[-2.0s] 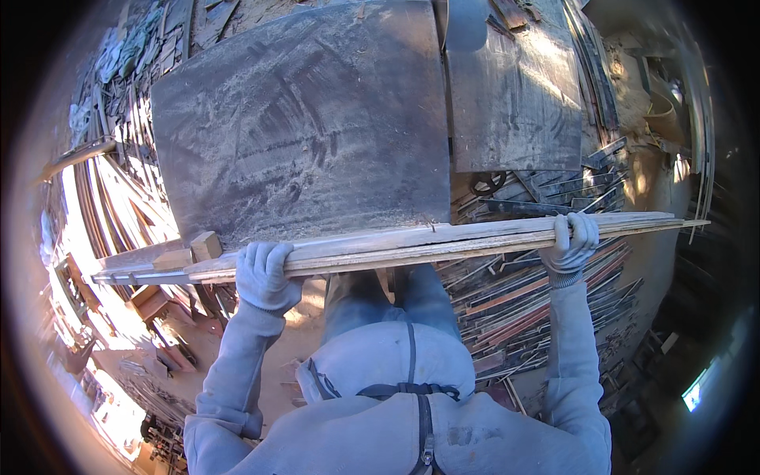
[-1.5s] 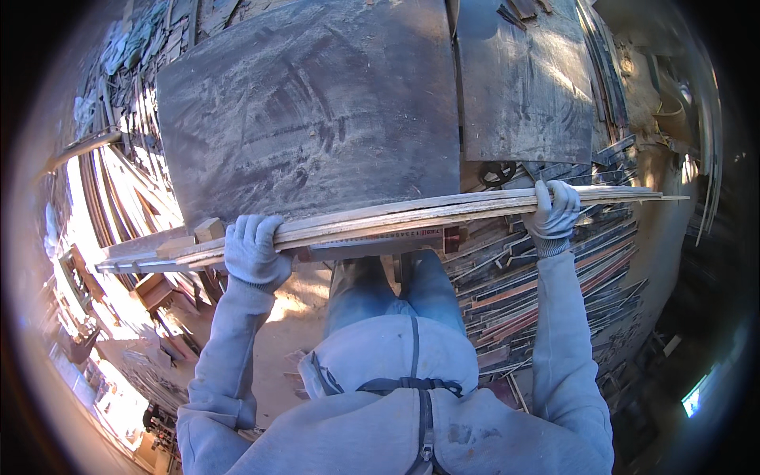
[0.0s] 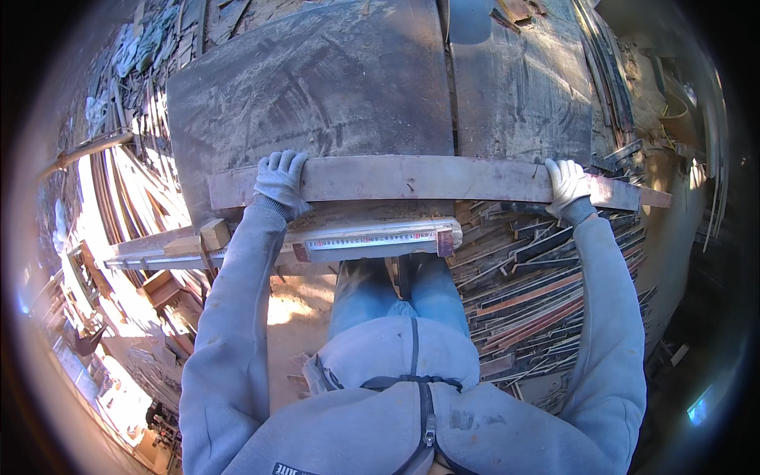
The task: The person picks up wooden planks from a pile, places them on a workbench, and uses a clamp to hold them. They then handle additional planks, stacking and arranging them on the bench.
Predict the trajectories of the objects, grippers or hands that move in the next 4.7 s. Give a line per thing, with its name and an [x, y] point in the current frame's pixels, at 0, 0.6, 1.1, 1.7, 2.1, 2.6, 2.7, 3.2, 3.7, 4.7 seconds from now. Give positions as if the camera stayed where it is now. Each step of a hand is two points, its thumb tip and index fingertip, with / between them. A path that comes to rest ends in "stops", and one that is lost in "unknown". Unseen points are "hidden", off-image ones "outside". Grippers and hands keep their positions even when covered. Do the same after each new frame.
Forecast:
stack of reddish wooden planks: [422, 178] [429, 184] [424, 200] [426, 213] [455, 197] [438, 199] [437, 201] [437, 201] [459, 144] [452, 98]
sliding metal saw table with ruler fence: [318, 119] [318, 119] [318, 119] [318, 119] [318, 119] [318, 119] [318, 119] [318, 119] [318, 119] [311, 35]
left hand: [308, 201]/[302, 154] [311, 207]/[307, 160] [340, 230]/[324, 182] [330, 231]/[315, 199] [326, 217]/[311, 185] [317, 222]/[301, 186] [317, 220]/[302, 185] [320, 218]/[303, 185] [345, 155]/[329, 127] [342, 101]/[328, 85]
right hand: [548, 204]/[546, 156] [539, 210]/[539, 159] [560, 214]/[554, 170] [550, 217]/[546, 177] [584, 203]/[601, 214] [560, 189]/[542, 169] [558, 192]/[541, 172] [597, 189]/[573, 187] [612, 147]/[591, 150] [412, 137]/[394, 173]

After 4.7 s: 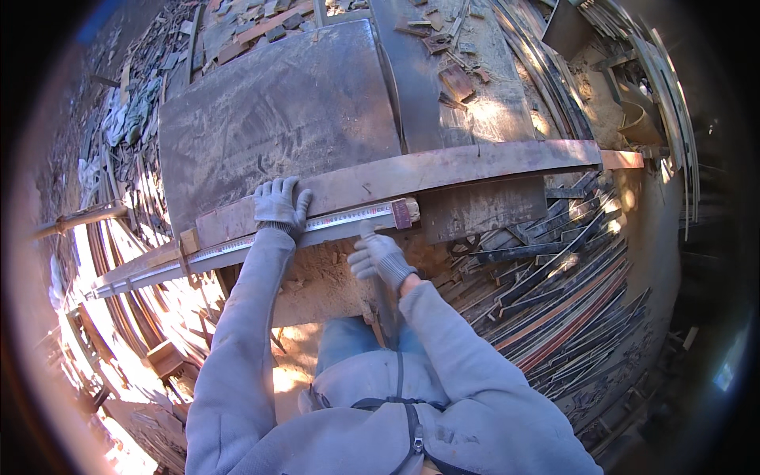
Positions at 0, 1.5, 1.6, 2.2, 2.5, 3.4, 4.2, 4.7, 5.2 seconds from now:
stack of reddish wooden planks: [398, 176] [318, 199] [318, 206] [344, 321] [350, 338] [310, 274] stops
single reddish-brown plank: hidden hidden hidden hidden hidden hidden [469, 264] [490, 259] [498, 298]
bunch of short plank offcuts: hidden [548, 158] [551, 146] [550, 189] [569, 212] stops
sliding metal saw table with ruler fence: [279, 128] [281, 126] [281, 129] [307, 230] [312, 265] [315, 271] stops
left hand: [308, 193]/[295, 180] [308, 191]/[295, 184] [311, 201]/[297, 193] [345, 321]/[331, 305] [353, 351]/[338, 324] [311, 304]/[288, 257] [474, 301]/[466, 278] [422, 328]/[411, 308] [451, 301]/[443, 284]
right hand: [366, 217]/[357, 249] [536, 165]/[501, 174] [556, 151]/[522, 156] [553, 181]/[539, 175] [466, 290]/[465, 283] [410, 264]/[405, 258] [437, 338]/[475, 302] [474, 312]/[497, 284] [486, 349]/[488, 313]

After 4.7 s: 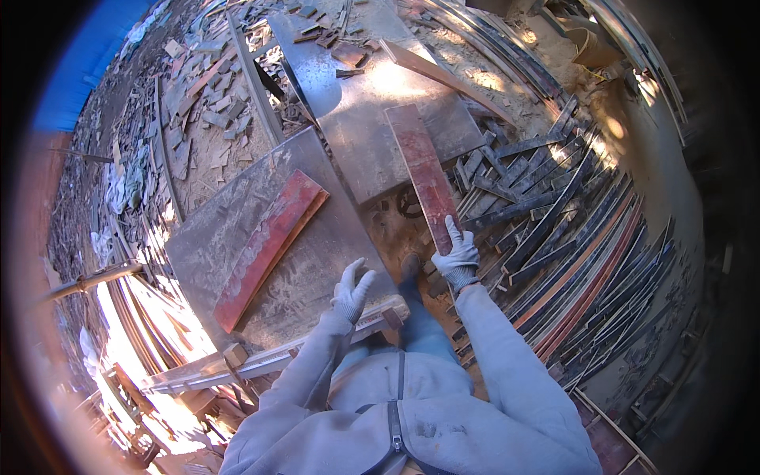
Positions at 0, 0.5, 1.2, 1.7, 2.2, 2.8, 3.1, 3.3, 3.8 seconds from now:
single reddish-brown plank: [432, 190] [443, 220] [413, 234] [408, 256] [420, 240] [434, 198] [445, 211] [441, 200] [435, 183]
left hand: [371, 273]/[362, 260] [385, 233]/[376, 219] [385, 218]/[369, 246] [344, 232]/[373, 278] [375, 210]/[360, 193] [366, 268]/[354, 257] [370, 269]/[359, 257] [372, 270]/[362, 259] [371, 278]/[362, 267]
right hand: [437, 253]/[449, 214] [448, 282]/[443, 244] [467, 325]/[462, 279] [482, 343]/[466, 298] [454, 315]/[455, 267] [441, 264]/[452, 225] [448, 267]/[455, 224] [444, 273]/[452, 227] [441, 256]/[456, 216]

